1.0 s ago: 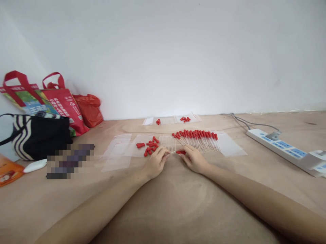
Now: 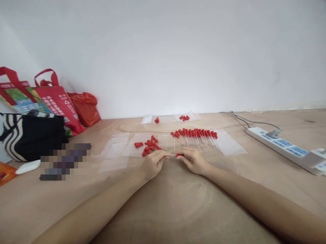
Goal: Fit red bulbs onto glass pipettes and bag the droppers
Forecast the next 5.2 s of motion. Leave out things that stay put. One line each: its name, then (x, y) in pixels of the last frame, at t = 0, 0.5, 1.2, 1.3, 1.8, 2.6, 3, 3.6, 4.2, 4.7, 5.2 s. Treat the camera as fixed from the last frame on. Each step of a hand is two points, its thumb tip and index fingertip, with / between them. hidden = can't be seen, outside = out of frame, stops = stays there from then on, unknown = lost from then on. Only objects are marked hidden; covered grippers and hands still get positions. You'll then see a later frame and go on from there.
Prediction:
red rubber bulb: (179, 155) (178, 157) (178, 157) (180, 155) (182, 145) (179, 131) hidden hidden hidden hidden hidden
red rubber bulb: (158, 147) (158, 147) (158, 147) (158, 147) (158, 147) (158, 147) (160, 148) (161, 153) (166, 156) (169, 162) (167, 162)
glass pipette: hidden hidden hidden hidden hidden hidden hidden (176, 139) (177, 157) (177, 161) (177, 161)
left hand: (167, 157)/(170, 157) (168, 159)/(172, 159) (170, 159)/(173, 160) (169, 158)/(170, 159) (167, 156)/(167, 159) (157, 151)/(158, 145) (159, 148)/(162, 148) (164, 155)/(161, 154) (168, 158)/(170, 154) (171, 161)/(173, 164) (172, 163)/(173, 164)
right hand: (178, 157)/(174, 157) (179, 160)/(175, 160) (177, 161)/(174, 160) (178, 158)/(177, 158) (179, 154)/(180, 146) (179, 132)/(182, 133) (174, 142)/(178, 143) (177, 142)/(178, 144) (180, 159)/(179, 160) (182, 160)/(177, 161) (181, 161)/(179, 163)

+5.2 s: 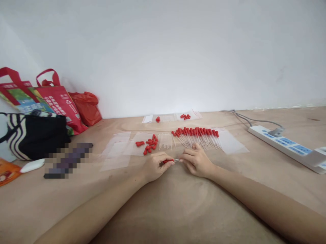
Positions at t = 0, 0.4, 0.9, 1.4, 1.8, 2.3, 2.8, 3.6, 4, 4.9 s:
red rubber bulb: (168, 161) (168, 164) (169, 158) (188, 131) hidden hidden hidden hidden hidden hidden
glass pipette: (178, 160) (178, 162) (176, 158) (193, 138) hidden hidden hidden hidden hidden hidden
red rubber bulb: hidden hidden hidden hidden hidden hidden (150, 144) (150, 146) (148, 143) (169, 153)
glass pipette: hidden hidden hidden hidden hidden hidden (176, 140) (193, 145) (193, 145) (178, 154)
left hand: (173, 162)/(174, 163) (175, 164)/(174, 166) (172, 160)/(173, 161) (154, 149)/(153, 145) (154, 150)/(152, 146) (152, 144)/(157, 140) (151, 145)/(155, 143) (150, 149)/(155, 147) (150, 144)/(150, 143) (170, 154)/(170, 152)
right hand: (182, 160)/(180, 161) (179, 161)/(179, 166) (179, 160)/(177, 164) (189, 135)/(189, 132) (184, 134)/(186, 133) (175, 139)/(177, 141) (177, 139)/(179, 141) (195, 149)/(198, 151) (195, 148)/(197, 151) (185, 157)/(180, 156)

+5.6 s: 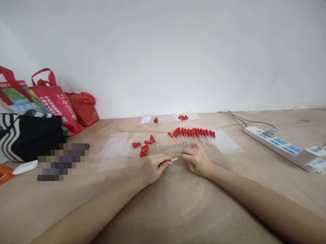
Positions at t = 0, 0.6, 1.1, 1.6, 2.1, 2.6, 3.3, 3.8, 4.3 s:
red rubber bulb: (167, 161) (166, 164) (167, 165) (190, 131) hidden hidden hidden hidden hidden
glass pipette: (175, 159) (176, 162) (177, 164) (194, 138) hidden hidden hidden hidden hidden
red rubber bulb: hidden hidden hidden (157, 160) (156, 158) (157, 155) (164, 156) (166, 158) (167, 164)
glass pipette: hidden hidden hidden hidden (168, 142) (167, 143) (178, 155) (174, 159) (175, 163)
left hand: (171, 162)/(173, 162) (172, 165)/(173, 165) (173, 166)/(173, 167) (161, 162)/(159, 155) (159, 158)/(158, 159) (159, 156)/(161, 154) (165, 157)/(167, 157) (167, 159)/(170, 161) (170, 165)/(170, 166)
right hand: (186, 157)/(176, 159) (183, 162)/(179, 164) (178, 163)/(177, 167) (192, 135)/(190, 134) (185, 134)/(186, 134) (168, 141)/(170, 142) (183, 158)/(183, 160) (180, 160)/(179, 162) (181, 162)/(179, 165)

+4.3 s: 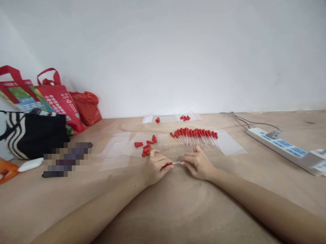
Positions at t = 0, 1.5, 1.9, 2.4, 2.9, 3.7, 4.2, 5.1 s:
red rubber bulb: (170, 164) (168, 162) (186, 138) (179, 132) hidden hidden hidden hidden
glass pipette: (177, 163) (175, 162) (190, 143) hidden hidden hidden hidden hidden
red rubber bulb: hidden hidden (149, 150) (148, 150) (147, 148) (168, 159) (167, 159) (168, 166)
glass pipette: hidden hidden (169, 142) (169, 142) (167, 143) (184, 155) (178, 158) (177, 165)
left hand: (172, 165)/(172, 166) (171, 163)/(171, 164) (157, 151)/(155, 147) (151, 150)/(152, 149) (150, 147)/(151, 144) (169, 162)/(169, 159) (170, 161)/(170, 160) (172, 166)/(173, 168)
right hand: (183, 162)/(182, 165) (178, 162)/(180, 169) (184, 141)/(182, 138) (179, 137)/(181, 135) (169, 143)/(170, 145) (192, 159)/(184, 156) (185, 161)/(179, 159) (185, 164)/(180, 165)

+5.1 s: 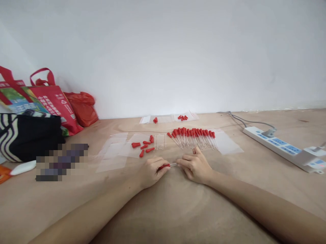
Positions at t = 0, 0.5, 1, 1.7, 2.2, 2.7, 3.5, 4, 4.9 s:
red rubber bulb: (166, 166) (166, 168) (166, 155) hidden hidden hidden hidden hidden hidden
glass pipette: (174, 165) (174, 167) (176, 157) hidden hidden hidden hidden hidden hidden
red rubber bulb: (150, 150) (150, 150) (150, 150) (150, 150) (150, 149) (152, 148) (161, 157) (162, 162) (161, 164)
glass pipette: hidden hidden hidden (164, 142) (164, 142) (166, 137) (173, 156) (173, 161) (172, 163)
left hand: (169, 166)/(170, 168) (171, 168)/(171, 170) (163, 159)/(165, 152) (152, 153)/(149, 150) (150, 151)/(150, 150) (152, 150)/(153, 150) (164, 158)/(165, 158) (166, 162)/(167, 165) (167, 163)/(167, 167)
right hand: (182, 164)/(177, 165) (177, 167)/(178, 171) (180, 159)/(177, 158) (174, 140)/(176, 140) (167, 141)/(169, 141) (169, 139)/(170, 140) (183, 157)/(177, 157) (181, 160)/(177, 162) (179, 162)/(177, 166)

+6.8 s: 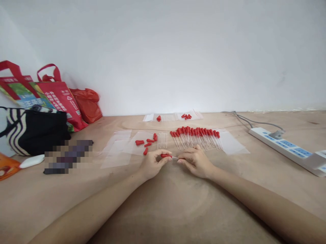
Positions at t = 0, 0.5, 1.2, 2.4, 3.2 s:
red rubber bulb: (166, 156) (167, 160) (178, 131) hidden hidden
glass pipette: (176, 159) (177, 162) (182, 138) hidden hidden
red rubber bulb: hidden hidden hidden (145, 140) (161, 153)
glass pipette: (167, 141) (167, 141) (167, 141) (165, 142) (181, 147)
left hand: (170, 158)/(171, 155) (171, 163)/(173, 160) (150, 145)/(150, 142) (147, 141)/(148, 138) (166, 155)/(165, 153)
right hand: (179, 160)/(179, 162) (181, 161)/(181, 165) (177, 134)/(180, 133) (164, 139)/(169, 139) (183, 150)/(179, 148)

